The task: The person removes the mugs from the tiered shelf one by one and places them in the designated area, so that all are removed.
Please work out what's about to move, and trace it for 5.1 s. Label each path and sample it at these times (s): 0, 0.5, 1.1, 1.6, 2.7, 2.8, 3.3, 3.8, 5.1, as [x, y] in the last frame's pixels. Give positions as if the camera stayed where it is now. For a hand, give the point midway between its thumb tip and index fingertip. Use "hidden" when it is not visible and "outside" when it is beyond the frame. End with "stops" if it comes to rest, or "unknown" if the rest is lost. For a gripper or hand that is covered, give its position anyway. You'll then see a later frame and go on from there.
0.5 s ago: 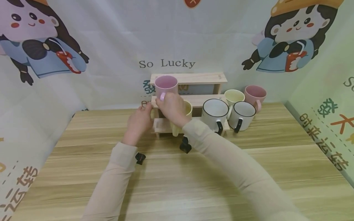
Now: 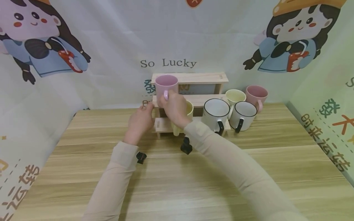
light pink mug: [166, 89] [162, 89] [166, 82] [184, 76] [228, 74] [233, 75] [254, 81] [269, 88] [277, 109]
right hand: [161, 99] [162, 98] [170, 92] [186, 86] [227, 85] [232, 86] [251, 91] [266, 99] [270, 115]

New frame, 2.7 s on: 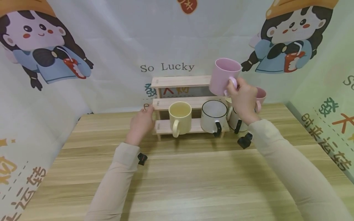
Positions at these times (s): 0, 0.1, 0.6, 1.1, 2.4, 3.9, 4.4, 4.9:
light pink mug: [225, 76] [230, 77] [251, 82] [266, 88] [276, 109] [263, 114] stops
right hand: [224, 87] [228, 87] [247, 92] [262, 99] [268, 116] [257, 121] [255, 123] [253, 121]

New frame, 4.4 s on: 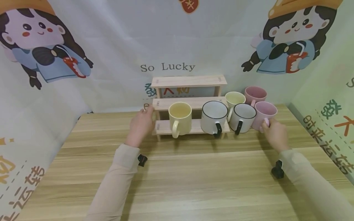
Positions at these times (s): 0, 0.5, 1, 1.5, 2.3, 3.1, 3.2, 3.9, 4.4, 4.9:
white mug with black rim and handle: [213, 117] [213, 117] [213, 117] [213, 117] [213, 117] [213, 117] [213, 117] [214, 117] [217, 118] [223, 122]
right hand: [256, 124] [254, 123] [251, 122] [244, 122] [231, 123] [211, 128] [211, 128] [211, 127] [215, 126] [223, 127]

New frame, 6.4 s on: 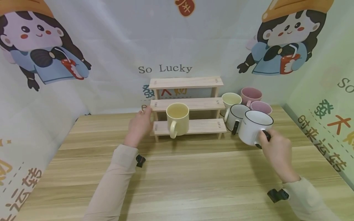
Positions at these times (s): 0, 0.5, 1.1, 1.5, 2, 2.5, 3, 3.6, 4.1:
white mug with black rim and handle: [256, 127] [253, 135] [251, 135] stops
right hand: [254, 135] [251, 140] [248, 141] [244, 144] [245, 144] [248, 139] [233, 135] [203, 132] [179, 135]

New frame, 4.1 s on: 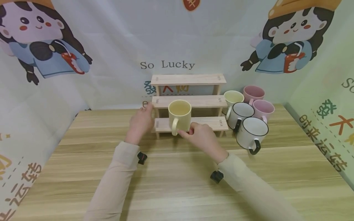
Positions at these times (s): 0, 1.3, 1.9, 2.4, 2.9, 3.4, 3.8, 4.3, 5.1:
large yellow mug: [180, 115] [182, 116] [184, 116] [186, 118] [191, 123] [204, 123] [220, 119] [249, 113] [289, 111]
right hand: [180, 132] [182, 131] [183, 126] [187, 126] [193, 127] [206, 127] [222, 125] [248, 121] [286, 121]

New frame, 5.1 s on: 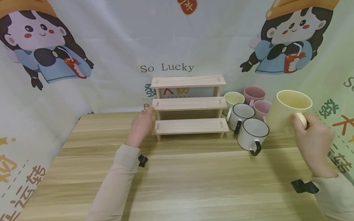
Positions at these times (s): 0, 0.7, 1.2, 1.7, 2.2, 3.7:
large yellow mug: [289, 112] [290, 118] [282, 125] [281, 130] stops
right hand: [286, 121] [287, 126] [279, 128] [278, 131] [277, 134] [275, 136]

